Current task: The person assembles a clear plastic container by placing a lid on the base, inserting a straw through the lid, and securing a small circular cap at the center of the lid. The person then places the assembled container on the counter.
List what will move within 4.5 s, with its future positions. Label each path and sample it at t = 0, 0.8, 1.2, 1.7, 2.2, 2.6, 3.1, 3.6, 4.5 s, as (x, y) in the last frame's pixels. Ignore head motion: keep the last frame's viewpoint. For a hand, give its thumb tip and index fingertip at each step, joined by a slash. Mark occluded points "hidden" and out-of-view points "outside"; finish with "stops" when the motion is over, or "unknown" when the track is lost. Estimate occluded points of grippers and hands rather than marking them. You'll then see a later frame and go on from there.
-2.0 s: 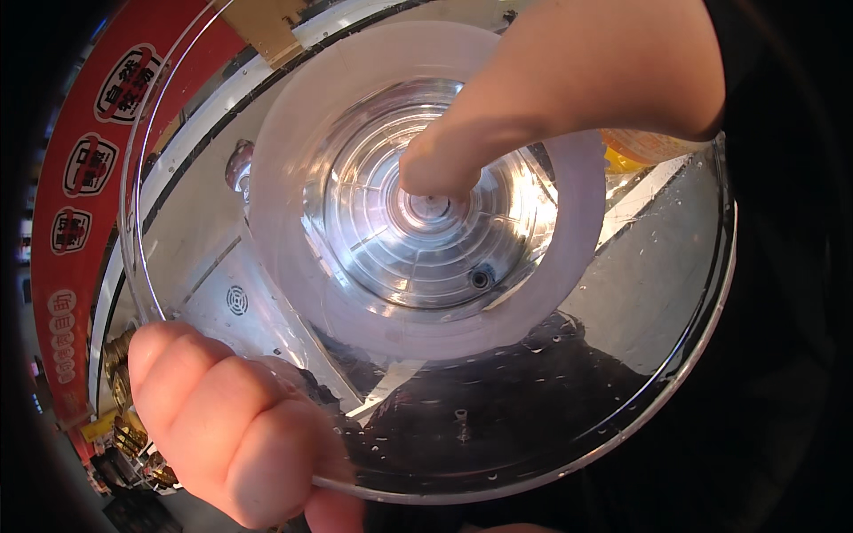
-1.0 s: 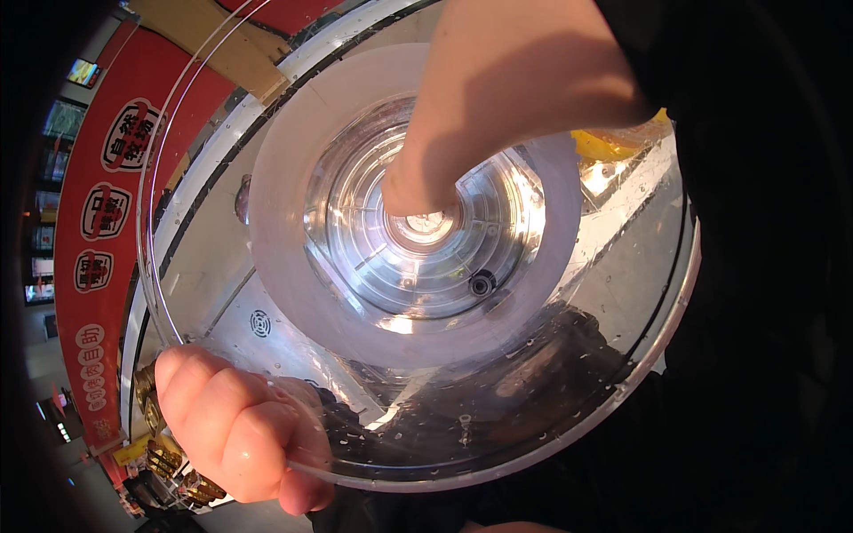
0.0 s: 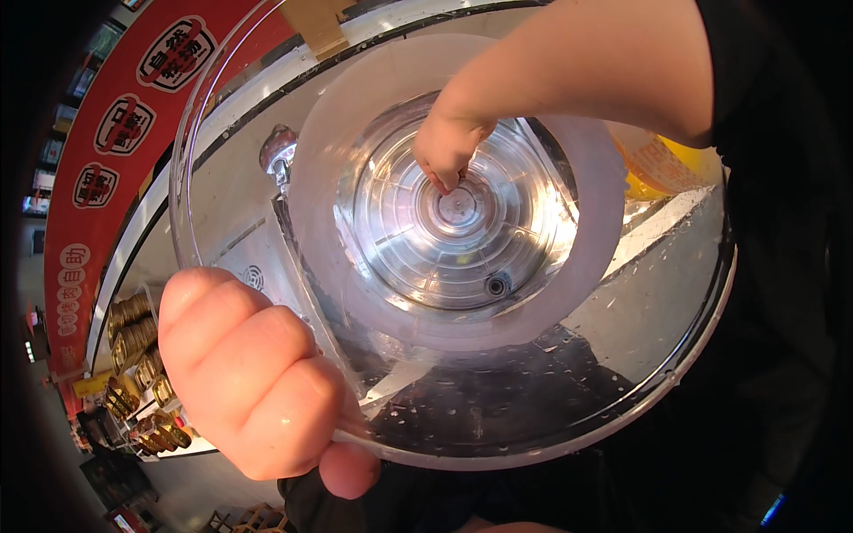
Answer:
clear plastic dispenser tank: (456, 227) (423, 239) (405, 244) (413, 232) (419, 229) (425, 230) (438, 222) (442, 223) (430, 219)
small metal clip: (453, 187) (453, 190) (454, 190) (456, 194) (453, 196) (424, 174) (419, 175) (452, 196) (454, 197)
left hand: (379, 486)/(300, 371) (407, 491)/(292, 376) (427, 499)/(312, 365) (400, 492)/(313, 359) (410, 492)/(318, 361) (407, 473)/(316, 362) (414, 487)/(308, 362) (425, 504)/(315, 365) (389, 479)/(313, 364)
right hand: (461, 183)/(450, 194) (454, 187)/(440, 184) (457, 188)/(445, 182) (458, 190)/(448, 181) (454, 191)/(445, 188) (439, 182)/(413, 182) (424, 180)/(413, 181) (453, 194)/(444, 188) (457, 194)/(452, 184)

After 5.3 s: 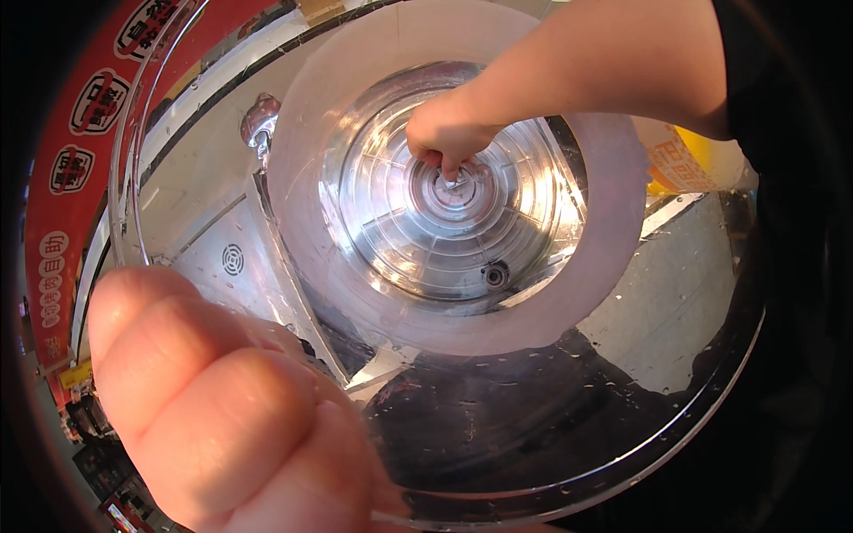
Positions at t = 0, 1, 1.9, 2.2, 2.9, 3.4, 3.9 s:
clear plastic dispenser tank: (452, 220) (433, 240) (435, 247) (438, 235) (441, 230) (442, 225) (443, 217)
left hand: (374, 476)/(289, 404) (437, 515)/(299, 399) outside/(299, 391) outside/(300, 392) outside/(294, 401) outside/(302, 392) outside/(301, 392)
right hand: (453, 179)/(454, 163) (466, 189)/(457, 169) (473, 184)/(455, 163) (469, 189)/(461, 166) (483, 195)/(475, 166) (470, 185)/(458, 160) (471, 187)/(460, 161)

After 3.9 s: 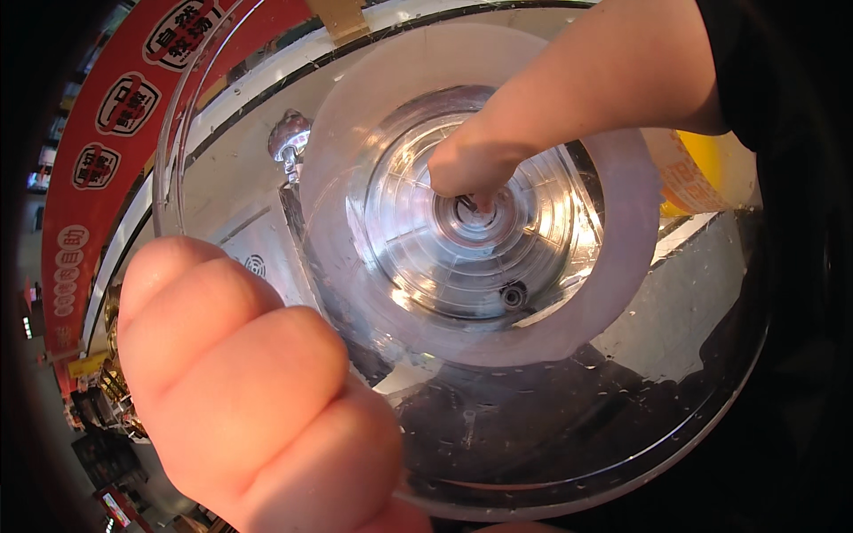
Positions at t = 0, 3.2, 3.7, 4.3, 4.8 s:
clear plastic dispenser tank: (471, 239) hidden hidden (454, 238) (426, 216)

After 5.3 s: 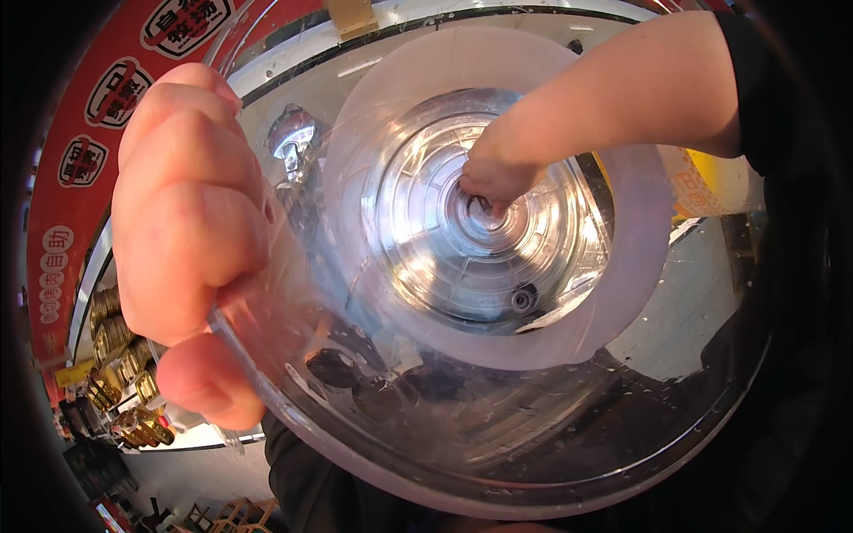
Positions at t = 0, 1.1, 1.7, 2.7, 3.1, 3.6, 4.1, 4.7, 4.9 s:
left hand: (198, 399)/(252, 245) (125, 372)/(199, 237) (122, 380)/(194, 247) (118, 375)/(193, 245) (111, 383)/(190, 248) (114, 392)/(188, 254) (122, 392)/(191, 253) (121, 397)/(188, 257) (120, 394)/(188, 260)
right hand: (501, 216)/(503, 187) (486, 195)/(470, 187) (495, 190)/(497, 176) (494, 201)/(501, 187) (491, 202)/(499, 186) (488, 200)/(497, 190) (494, 200)/(506, 189) (495, 202)/(514, 191) (498, 203)/(519, 187)

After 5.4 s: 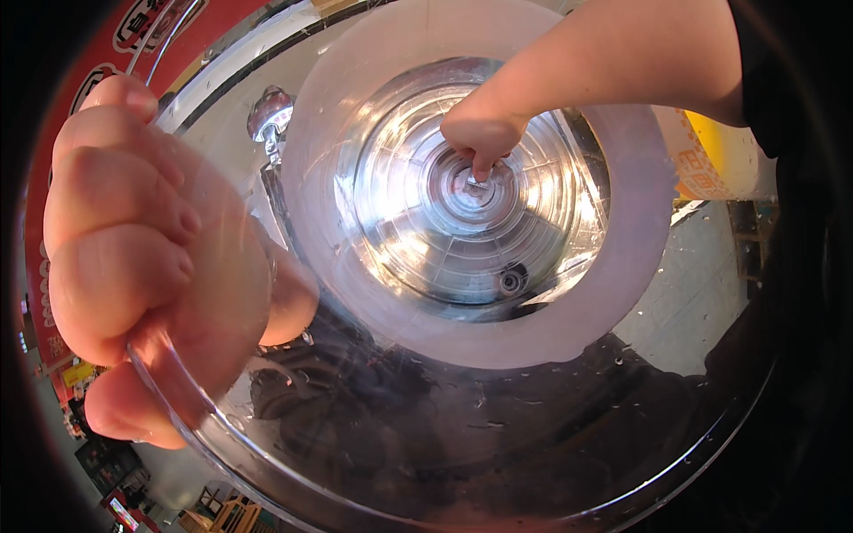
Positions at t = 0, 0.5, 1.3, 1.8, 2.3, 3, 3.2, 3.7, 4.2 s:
clear plastic dispenser tank: (471, 224) (470, 226) (476, 223) (474, 231) (482, 199) (601, 273) stops
small metal clip: (476, 180) (474, 180) (476, 176) (456, 216) (408, 62) hidden hidden hidden hidden
left hand: (106, 396)/(146, 266) (125, 411)/(162, 265) (121, 414)/(159, 264) (151, 438)/(178, 277) (124, 360)/(183, 236) unknown
right hand: (483, 180)/(503, 163) (482, 176)/(502, 161) (499, 168)/(510, 167) (473, 208)/(482, 197) (410, 44)/(414, 32) unknown

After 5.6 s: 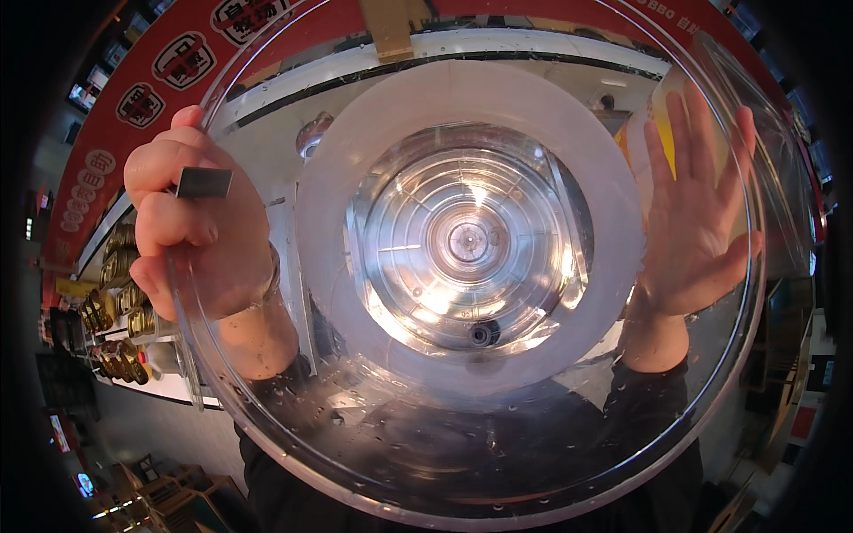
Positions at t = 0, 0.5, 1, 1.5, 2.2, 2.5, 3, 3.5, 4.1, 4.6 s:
clear plastic dispenser tank: (468, 253) (458, 240) (462, 242) (462, 242) (460, 261) (466, 324) (496, 523) (378, 291) (388, 223) (421, 208)
small metal clip: (203, 183) (247, 214) (228, 216) (242, 187) (234, 179) (177, 105) hidden (405, 85) (450, 233) (463, 228)
left hand: (139, 277)/(206, 228) (150, 328)/(209, 261) (143, 313)/(196, 253) (142, 292)/(200, 235) (135, 276)/(196, 222) (98, 176)/(145, 91) unknown
right hand: (772, 253)/(739, 114) (766, 227)/(747, 151) (767, 234)/(741, 156) (761, 251)/(745, 177) (750, 230)/(744, 162) (795, 215)/(761, 115) unknown

